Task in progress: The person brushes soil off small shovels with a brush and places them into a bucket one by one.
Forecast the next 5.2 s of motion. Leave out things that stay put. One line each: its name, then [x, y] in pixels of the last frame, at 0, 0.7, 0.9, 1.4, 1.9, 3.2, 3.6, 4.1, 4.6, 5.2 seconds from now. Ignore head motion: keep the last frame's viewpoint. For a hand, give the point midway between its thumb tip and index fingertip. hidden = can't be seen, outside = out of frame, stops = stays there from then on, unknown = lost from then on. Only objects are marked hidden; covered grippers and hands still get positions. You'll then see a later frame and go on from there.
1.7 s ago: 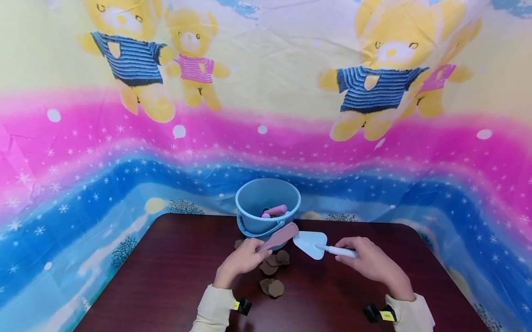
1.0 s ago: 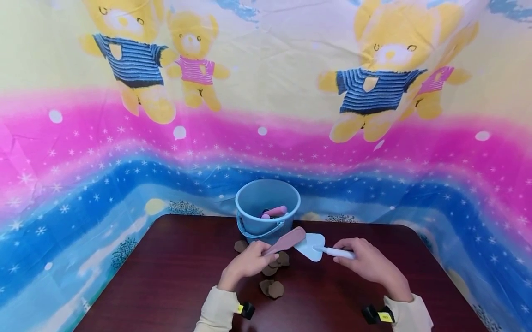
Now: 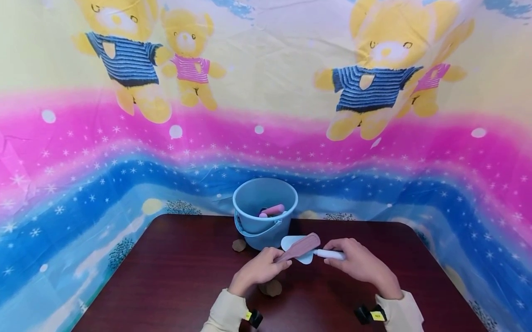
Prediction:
pink brush: [300, 247] [295, 245] [289, 244] [282, 241] [276, 237] [280, 235] [288, 234] [291, 235] [301, 243] [295, 241]
light blue small shovel: [313, 253] [313, 252] [316, 251] [320, 249] [326, 244] [320, 242] [315, 244] stops
left hand: [290, 268] [284, 266] [280, 264] [271, 261] [266, 258] [274, 256] [278, 258] [283, 259] [292, 266] [288, 265]
right hand: [326, 258] [329, 259] [330, 258] [336, 256] [342, 253] [337, 252] [332, 254] [329, 255] [328, 254] [333, 253]

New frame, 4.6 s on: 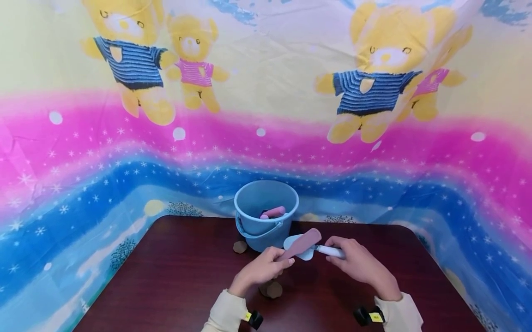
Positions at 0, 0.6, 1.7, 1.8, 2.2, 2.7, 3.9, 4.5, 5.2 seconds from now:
pink brush: [302, 244] [296, 242] [292, 239] [295, 239] [306, 246] [304, 246] [291, 240] [288, 237] [307, 245]
left hand: [293, 267] [289, 266] [283, 263] [287, 264] [299, 269] [298, 269] [284, 264] [280, 260] [298, 270]

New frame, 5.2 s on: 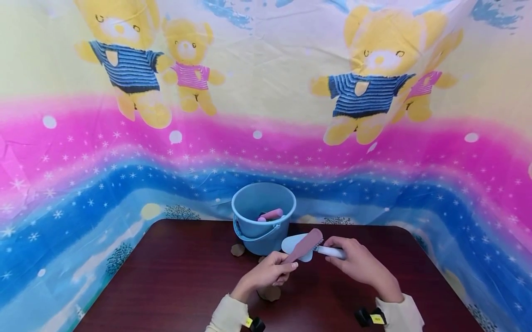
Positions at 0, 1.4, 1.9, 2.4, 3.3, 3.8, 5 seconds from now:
pink brush: [304, 246] [289, 242] [283, 239] [282, 246] [304, 277] [307, 283] hidden
light blue small shovel: [313, 250] [320, 245] [325, 241] [320, 237] [286, 202] [264, 190] hidden
left hand: [296, 272] [283, 267] [274, 263] [274, 266] [292, 291] [295, 294] unknown
right hand: [328, 255] [336, 253] [342, 251] [336, 248] [299, 209] [276, 195] unknown

